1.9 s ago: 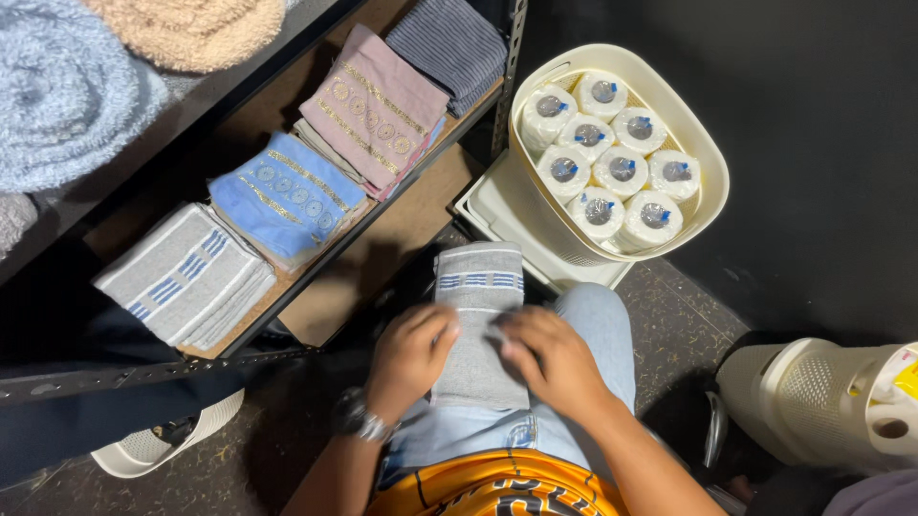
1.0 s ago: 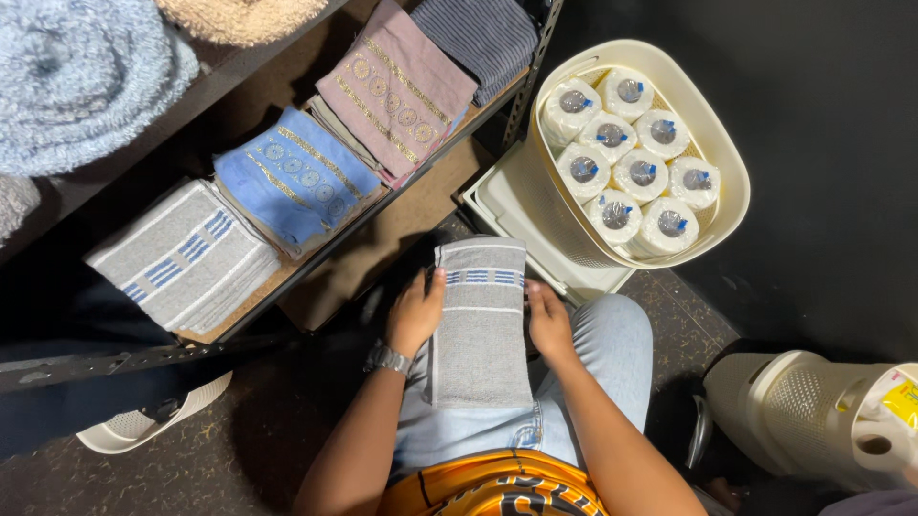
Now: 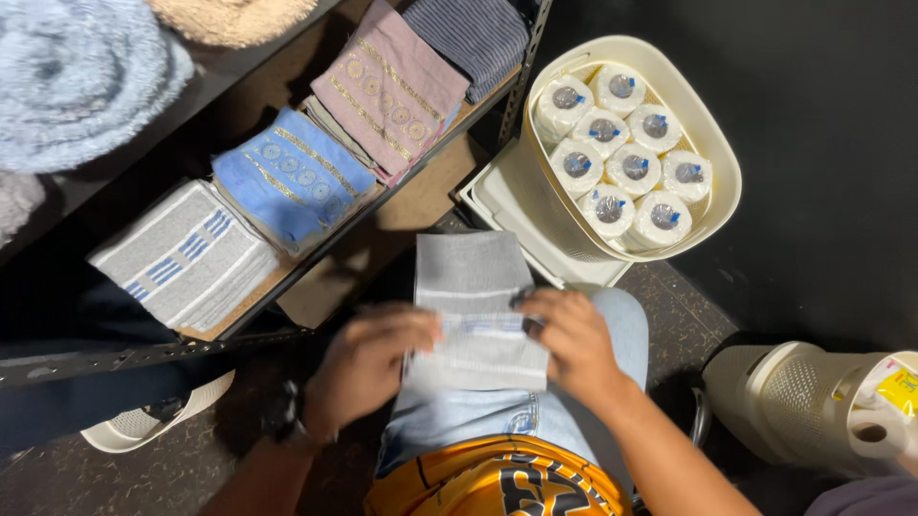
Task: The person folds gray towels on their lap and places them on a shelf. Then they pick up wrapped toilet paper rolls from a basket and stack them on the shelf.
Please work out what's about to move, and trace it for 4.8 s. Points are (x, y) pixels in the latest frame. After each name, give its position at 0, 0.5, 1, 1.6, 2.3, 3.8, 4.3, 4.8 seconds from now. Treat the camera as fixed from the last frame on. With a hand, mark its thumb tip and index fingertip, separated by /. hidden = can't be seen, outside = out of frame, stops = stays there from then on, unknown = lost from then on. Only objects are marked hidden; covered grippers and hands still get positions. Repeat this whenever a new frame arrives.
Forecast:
gray towel with blue stripes: (476, 315) (461, 342) (459, 300) (455, 286) (450, 284) (244, 246) (211, 257) (228, 252)
left hand: (416, 339)/(432, 352) (413, 373)/(438, 361) (415, 324)/(426, 316) (411, 270)/(411, 275) (435, 285)/(422, 252) (170, 279)/(153, 269) (95, 253)/(129, 256) (144, 252)/(140, 254)
right hand: (519, 333)/(531, 339) (516, 387)/(491, 364) (506, 309)/(508, 320) (495, 259)/(492, 271) (452, 290)/(462, 246) (257, 203)/(268, 192) (227, 218)/(228, 204) (247, 225)/(239, 200)

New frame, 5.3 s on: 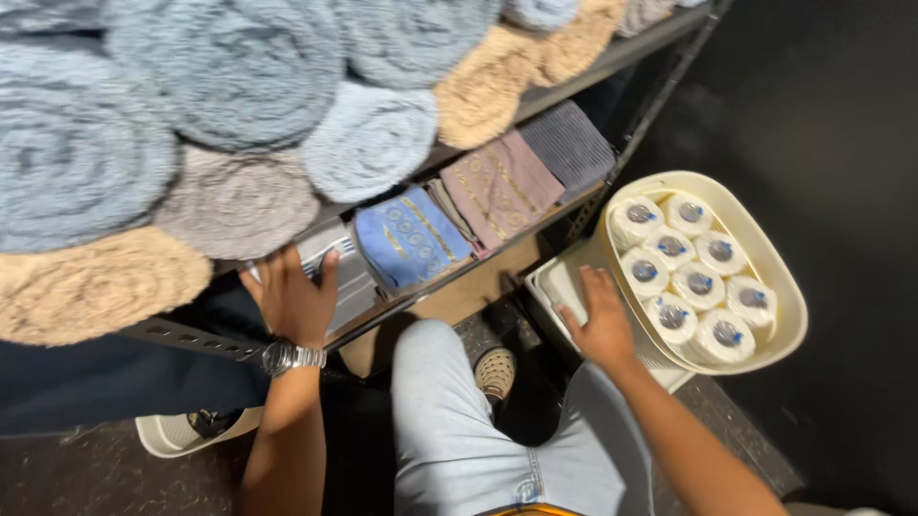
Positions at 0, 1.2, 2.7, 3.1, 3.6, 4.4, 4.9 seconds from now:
wrapped toilet paper roll: (644, 272) (647, 267) (700, 299) (703, 297) (733, 294) (914, 126) hidden
left hand: (335, 253)/(297, 243) (643, 296)/(644, 244) (673, 324)/(680, 273) (698, 321)/(678, 271) (730, 332)/(703, 270) (827, 174)/(805, 40) unknown
right hand: (559, 304)/(581, 268) (686, 339)/(689, 325) (686, 332)/(720, 314) (700, 328)/(716, 322) (740, 323)/(747, 307) outside unknown

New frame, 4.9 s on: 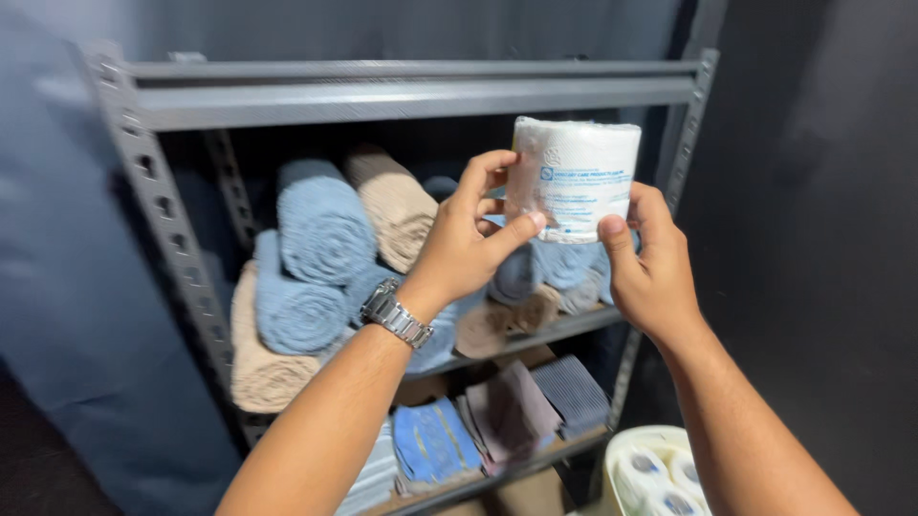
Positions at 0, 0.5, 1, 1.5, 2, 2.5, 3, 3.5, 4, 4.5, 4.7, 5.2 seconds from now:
wrapped toilet paper roll: (572, 181) (326, 5) (213, 4) (202, 12) (196, 5) outside (192, 0) (205, 4) (205, 4) hidden hidden hidden
left hand: (537, 222)/(514, 157) (277, 41)/outside (146, 21)/outside (159, 37)/(98, 2) (180, 57)/(120, 16) (185, 80)/(113, 39) (183, 82)/(116, 40) (184, 88)/(88, 33) (443, 132)/(407, 35) (723, 392)/(733, 340) (716, 443)/(720, 396) outside
right hand: (607, 213)/(605, 191) (350, 28)/(367, 1) (226, 17)/(250, 13) (219, 35)/(251, 8) (217, 33)/(241, 39) (216, 29)/(244, 46) (214, 35)/(243, 30) (301, 97)/(305, 10) (597, 198)/(613, 128) (771, 399)/(811, 347) (808, 464)/(861, 423) outside

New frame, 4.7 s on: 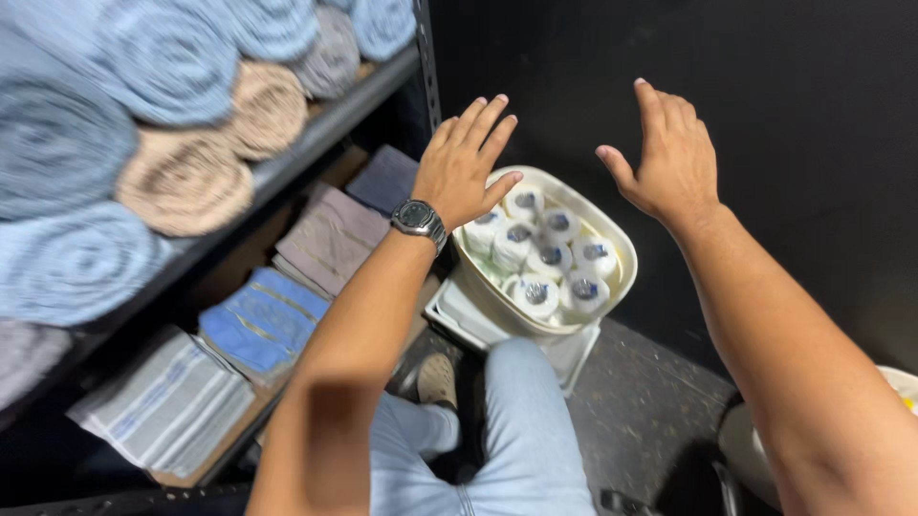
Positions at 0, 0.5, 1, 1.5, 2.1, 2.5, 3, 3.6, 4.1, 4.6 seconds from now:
wrapped toilet paper roll: (534, 295) (534, 303) (530, 300) (529, 291) (542, 269) (549, 267) (551, 267) (549, 265) (495, 193) outside
left hand: (521, 178)/(512, 124) (512, 283)/(514, 278) (514, 291)/(525, 277) (539, 313)/(522, 267) (551, 280)/(533, 249) (559, 278)/(531, 239) (551, 280)/(529, 240) (542, 282)/(525, 250) (486, 230)/(461, 181) (314, 44)/outside
right hand: (599, 156)/(637, 90) (562, 308)/(559, 292) (549, 319)/(552, 289) (546, 307)/(553, 294) (542, 297)/(574, 255) (553, 294)/(580, 256) (562, 289)/(581, 257) (562, 284)/(575, 253) (512, 213)/(521, 165) (395, 2)/outside

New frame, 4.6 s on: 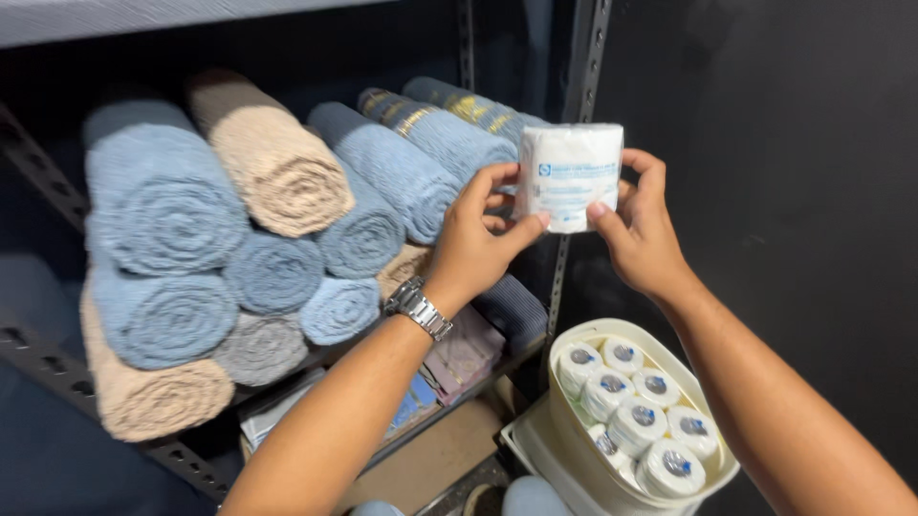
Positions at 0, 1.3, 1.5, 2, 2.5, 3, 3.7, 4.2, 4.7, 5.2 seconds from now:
wrapped toilet paper roll: (571, 178) outside outside outside outside outside outside outside outside outside
left hand: (544, 223)/(517, 170) outside outside outside outside outside outside outside outside outside
right hand: (590, 209)/(611, 162) outside outside outside outside outside outside outside outside outside

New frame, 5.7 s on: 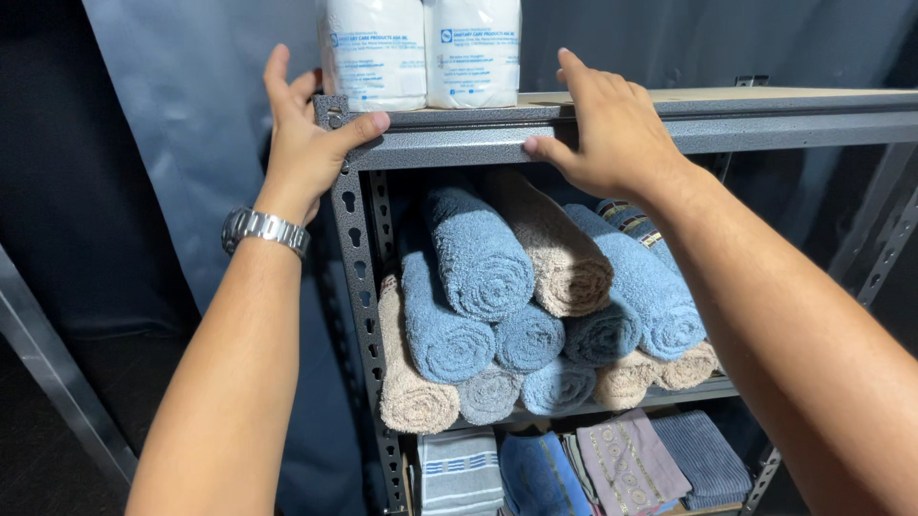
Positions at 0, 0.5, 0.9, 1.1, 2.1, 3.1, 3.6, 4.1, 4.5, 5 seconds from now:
left hand: (384, 118)/(277, 48) (646, 428)/(613, 382) outside/(820, 486) outside outside outside outside outside outside outside
right hand: (529, 144)/(561, 54) (687, 341)/(718, 257) outside outside outside outside outside outside outside outside

